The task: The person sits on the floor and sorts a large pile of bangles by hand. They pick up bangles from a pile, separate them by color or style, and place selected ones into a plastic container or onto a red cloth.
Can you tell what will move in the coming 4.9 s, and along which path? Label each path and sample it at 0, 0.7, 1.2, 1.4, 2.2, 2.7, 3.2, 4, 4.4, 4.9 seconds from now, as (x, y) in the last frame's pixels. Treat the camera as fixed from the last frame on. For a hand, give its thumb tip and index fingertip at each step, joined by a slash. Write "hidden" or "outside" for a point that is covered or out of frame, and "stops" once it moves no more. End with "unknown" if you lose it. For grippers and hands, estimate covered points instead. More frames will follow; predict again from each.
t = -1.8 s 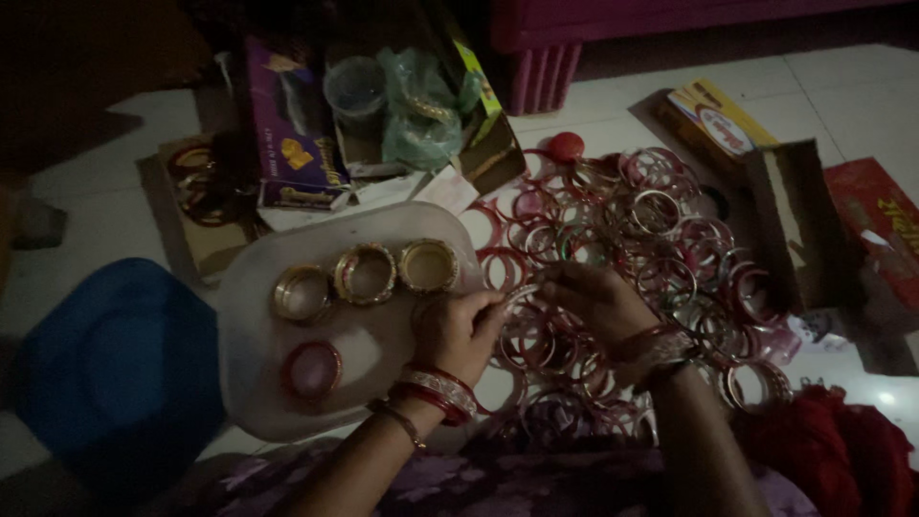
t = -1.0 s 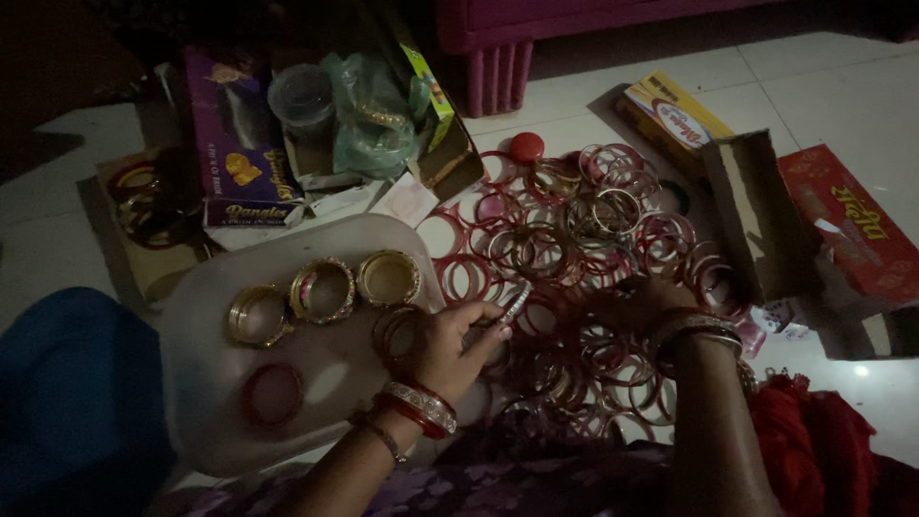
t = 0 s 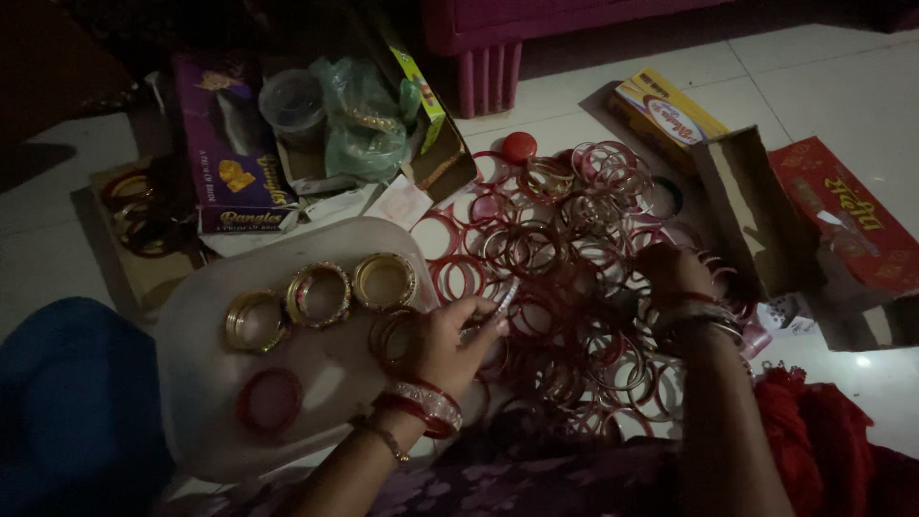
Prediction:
silver studded bangles: (505, 299) (492, 271) (481, 292) (475, 291) (480, 292) (481, 291) (479, 294) (477, 294) (470, 298) (497, 344)
left hand: (504, 320)/(502, 314) (497, 274)/(489, 269) (488, 287)/(497, 282) (485, 294)/(493, 287) (489, 312)/(496, 303) (489, 311)/(498, 301) (489, 312)/(498, 302) (487, 314)/(494, 300) (480, 318)/(487, 304) (502, 369)/(513, 355)
right hand: (656, 278)/(641, 264) (505, 314)/(493, 286) (633, 267)/(634, 266) (683, 311)/(675, 297) (692, 360)/(693, 349) (616, 313)/(631, 279) (577, 340)/(576, 314) (523, 455)/(507, 413) (546, 362)/(540, 312) (560, 369)/(558, 347)

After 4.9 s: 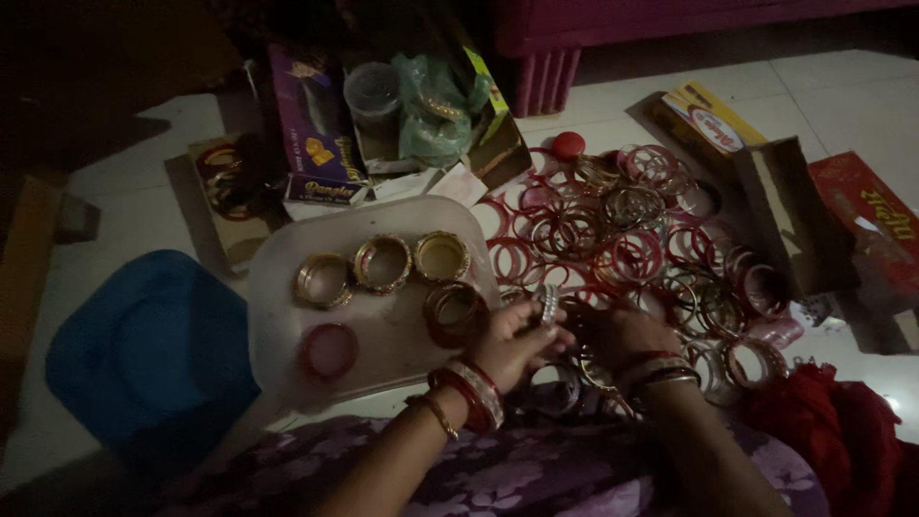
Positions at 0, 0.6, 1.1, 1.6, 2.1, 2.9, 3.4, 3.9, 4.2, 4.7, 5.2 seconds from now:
silver studded bangles: (549, 306) (550, 271) (576, 256) (543, 250) (452, 278) (380, 308) (357, 319) (333, 331) (336, 335) (342, 343) (342, 343)
left hand: (553, 327)/(562, 317) (550, 300)/(562, 284) (558, 279)/(567, 259) (509, 262)/(521, 240) (415, 274)/(430, 257) (307, 290)/(315, 285) (300, 298)/(311, 288) (312, 300)/(320, 277) (352, 266)/(357, 219) (511, 276)/(520, 186) (555, 322)/(550, 245)
right hand: (599, 341)/(597, 322) (560, 290)/(561, 241) (591, 252)/(572, 214) (542, 274)/(526, 231) (484, 294)/(475, 287) (388, 334)/(379, 324) (355, 332)/(342, 334) (344, 324)/(337, 314) (402, 270)/(381, 221) (548, 235)/(559, 164) (609, 291)/(618, 256)

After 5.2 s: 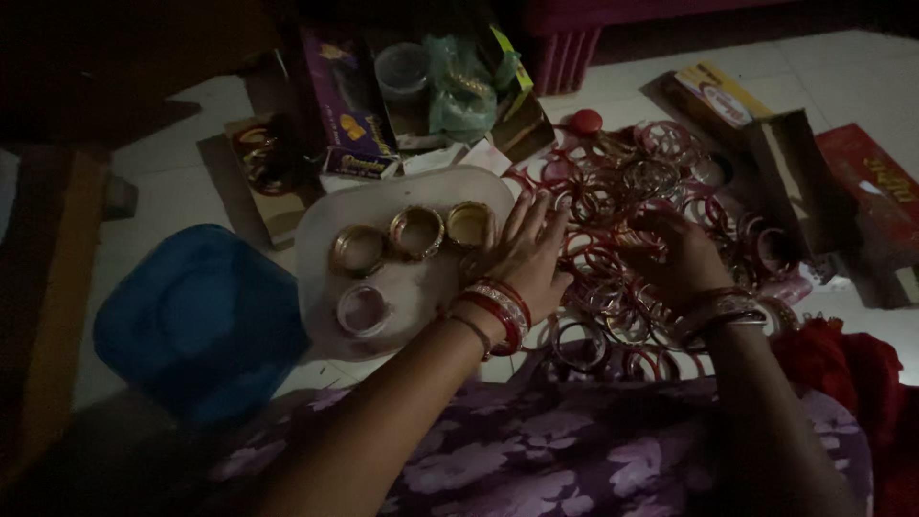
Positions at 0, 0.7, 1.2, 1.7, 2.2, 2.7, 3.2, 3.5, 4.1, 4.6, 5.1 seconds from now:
bunch of red bangles: hidden hidden hidden (597, 244) (587, 249) (561, 249) (560, 250) (563, 251) (571, 243) (686, 207) (682, 198)
left hand: (567, 277)/(563, 205) (562, 297)/(563, 237) (570, 297)/(575, 242) (608, 295)/(580, 203) (606, 282)/(588, 204) (591, 278)/(568, 209) (594, 279)/(568, 209) (593, 281)/(571, 212) (572, 288)/(568, 200) (582, 280)/(580, 220) (565, 277)/(573, 222)
right hand: (617, 251)/(625, 218) (579, 274)/(587, 242) (583, 273)/(585, 264) (633, 259)/(635, 237) (606, 266)/(615, 249) (638, 264)/(637, 260) (632, 294)/(649, 308) (640, 241)/(635, 248) (573, 257)/(567, 246) (675, 213)/(672, 205) (671, 210)/(666, 200)

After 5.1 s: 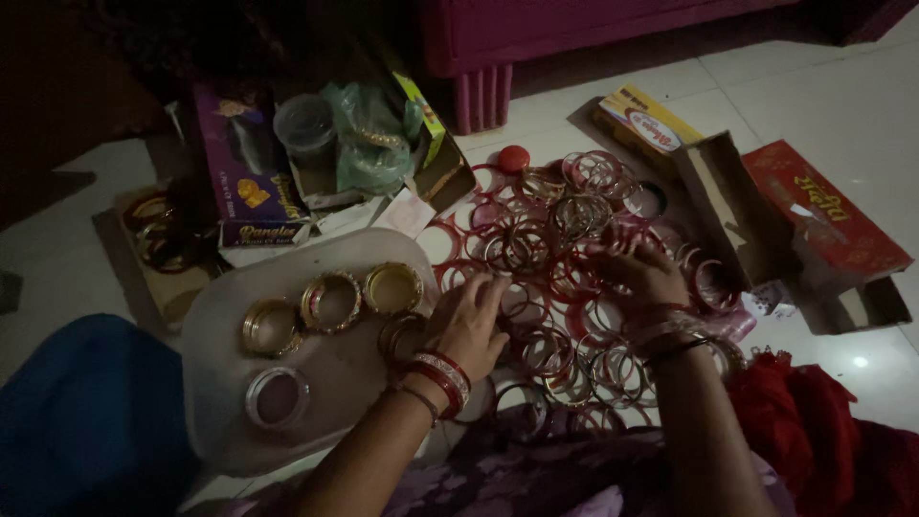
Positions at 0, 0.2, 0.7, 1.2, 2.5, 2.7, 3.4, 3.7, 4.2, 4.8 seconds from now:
bunch of red bangles: (617, 241) (593, 245) (668, 233) (642, 224) (718, 263) (831, 337) outside (836, 304) hidden hidden
red cloth: (816, 435) (816, 435) (816, 435) (816, 435) (816, 435) (894, 468) (849, 434) (688, 417) (541, 359) (605, 516)
left hand: (506, 336)/(508, 276) (502, 338)/(509, 284) (501, 337)/(501, 296) (485, 339)/(492, 304) (504, 337)/(496, 314) (508, 338)/(495, 320) (627, 413)/(605, 351) (619, 392)/(594, 378) (365, 279)/(388, 283) (406, 462)/(365, 427)
right hand: (607, 255)/(602, 243) (592, 260)/(587, 254) (666, 234)/(670, 234) (634, 236)/(633, 227) (662, 284)/(667, 272) (707, 353)/(717, 335) (726, 369)/(739, 342) (737, 354)/(753, 322) (786, 323)/(799, 280) (869, 334)/(822, 259)

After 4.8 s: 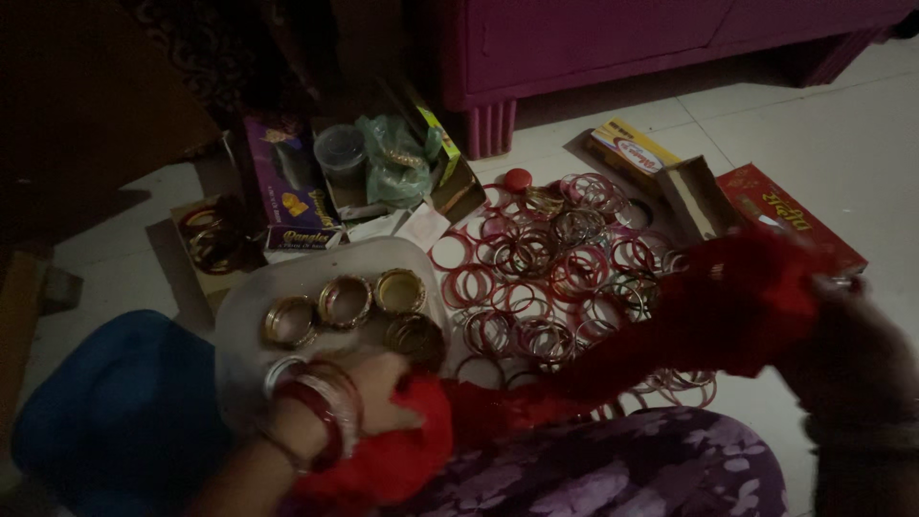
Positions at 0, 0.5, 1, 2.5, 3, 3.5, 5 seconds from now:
bunch of red bangles: hidden (644, 286) (656, 276) (581, 283) (524, 235) (494, 397) hidden
red cloth: (574, 376) (563, 348) (544, 353) (558, 371) (541, 327) (449, 407) (907, 415)
left hand: (419, 420)/(382, 395) (614, 332)/(581, 272) (534, 314)/(534, 314) (584, 280)/(597, 288) (512, 269)/(521, 241) (376, 476)/(415, 395) (567, 320)/(561, 311)
right hand: (781, 285)/(753, 237) (617, 325)/(600, 283) (654, 285)/(634, 265) (584, 340)/(587, 284) (580, 347)/(580, 285) (489, 415)/(488, 351) (849, 429)/(838, 376)

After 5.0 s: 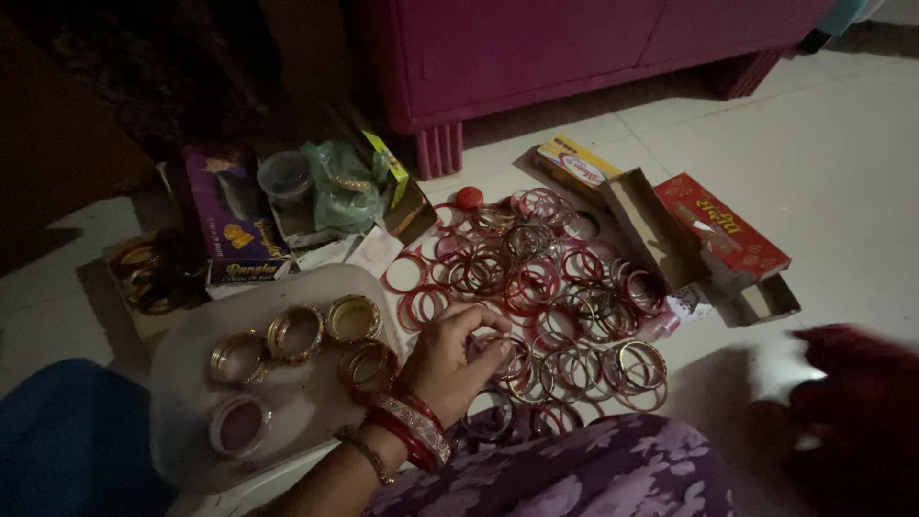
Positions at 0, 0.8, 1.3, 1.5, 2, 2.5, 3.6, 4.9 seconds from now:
bunch of red bangles: hidden (683, 214) (662, 218) (659, 227) (651, 206) (635, 207) (627, 224) (627, 224)
red cloth: (854, 402) (777, 380) stops
open brown cardboard box: (655, 230) (655, 230) (663, 210) (648, 220) (640, 218) stops
left hand: (507, 344)/(503, 334) (523, 320)/(520, 310) (549, 288)/(547, 284) (555, 285)/(554, 282) (518, 292)/(515, 286) (500, 299)/(492, 280) (490, 322)/(486, 288) (510, 260)/(513, 265)
right hand: (790, 431)/(778, 377) (671, 223)/(670, 216) (656, 221)/(664, 231) (650, 234)/(658, 234) (647, 226)/(650, 219) (631, 223)/(639, 224) (547, 255)/(560, 235) (537, 256)/(521, 255)

